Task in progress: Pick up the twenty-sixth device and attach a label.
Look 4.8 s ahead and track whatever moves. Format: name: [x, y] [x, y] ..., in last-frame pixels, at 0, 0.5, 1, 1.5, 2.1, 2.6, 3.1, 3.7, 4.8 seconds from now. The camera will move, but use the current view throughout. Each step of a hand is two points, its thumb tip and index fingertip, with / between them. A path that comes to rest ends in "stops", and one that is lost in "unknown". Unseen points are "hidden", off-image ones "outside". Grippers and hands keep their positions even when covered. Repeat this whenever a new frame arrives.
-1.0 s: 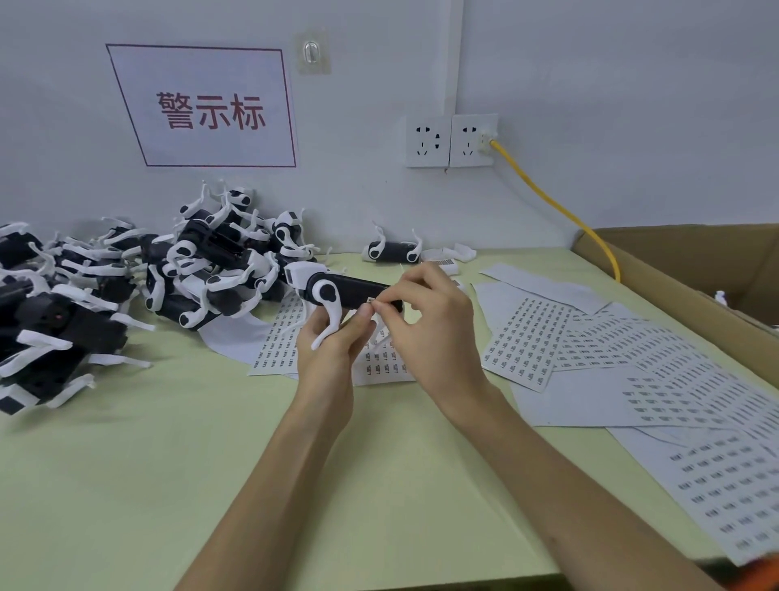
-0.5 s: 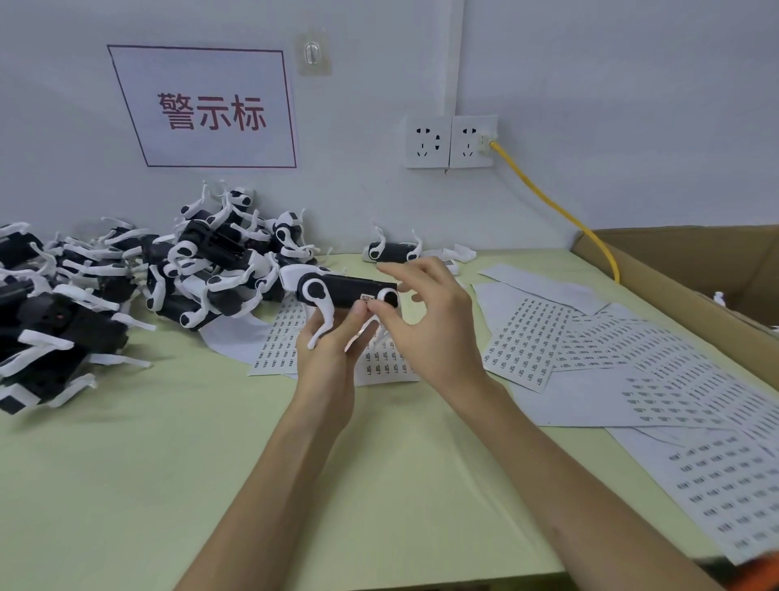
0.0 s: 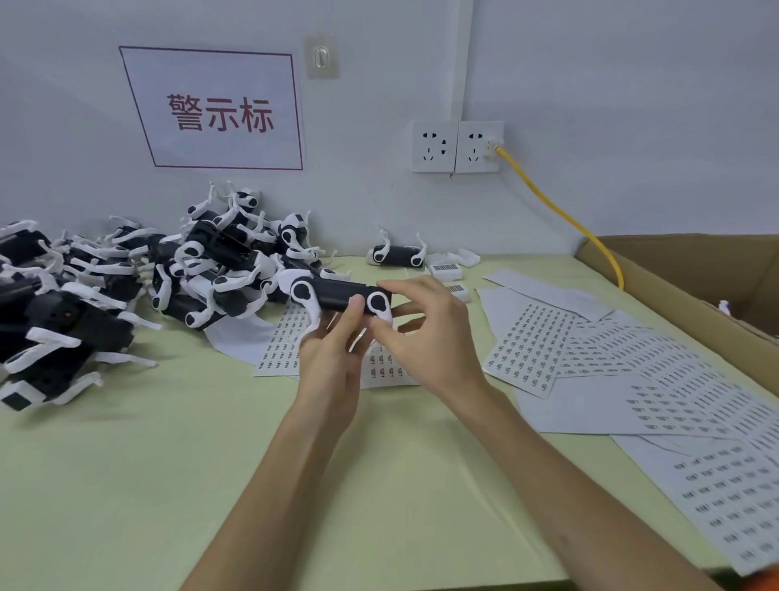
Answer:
black and white toy robot dog: [338, 295] [333, 293] [334, 302] [345, 290] [365, 288] [382, 293] [357, 286] [381, 298] [748, 294]
left hand: [361, 303]/[362, 296] [342, 293]/[354, 301] [346, 305]/[363, 310] [362, 297]/[372, 291] [372, 321]/[388, 288] [381, 303]/[408, 311] [361, 292]/[392, 292] [382, 315]/[397, 297] [392, 350]/[413, 362]
right hand: [370, 315]/[376, 280] [355, 319]/[370, 290] [362, 315]/[366, 296] [373, 297]/[369, 295] [345, 325]/[385, 285] [388, 277]/[387, 280] [369, 297]/[361, 274] [373, 310]/[378, 261] [728, 286]/[686, 283]

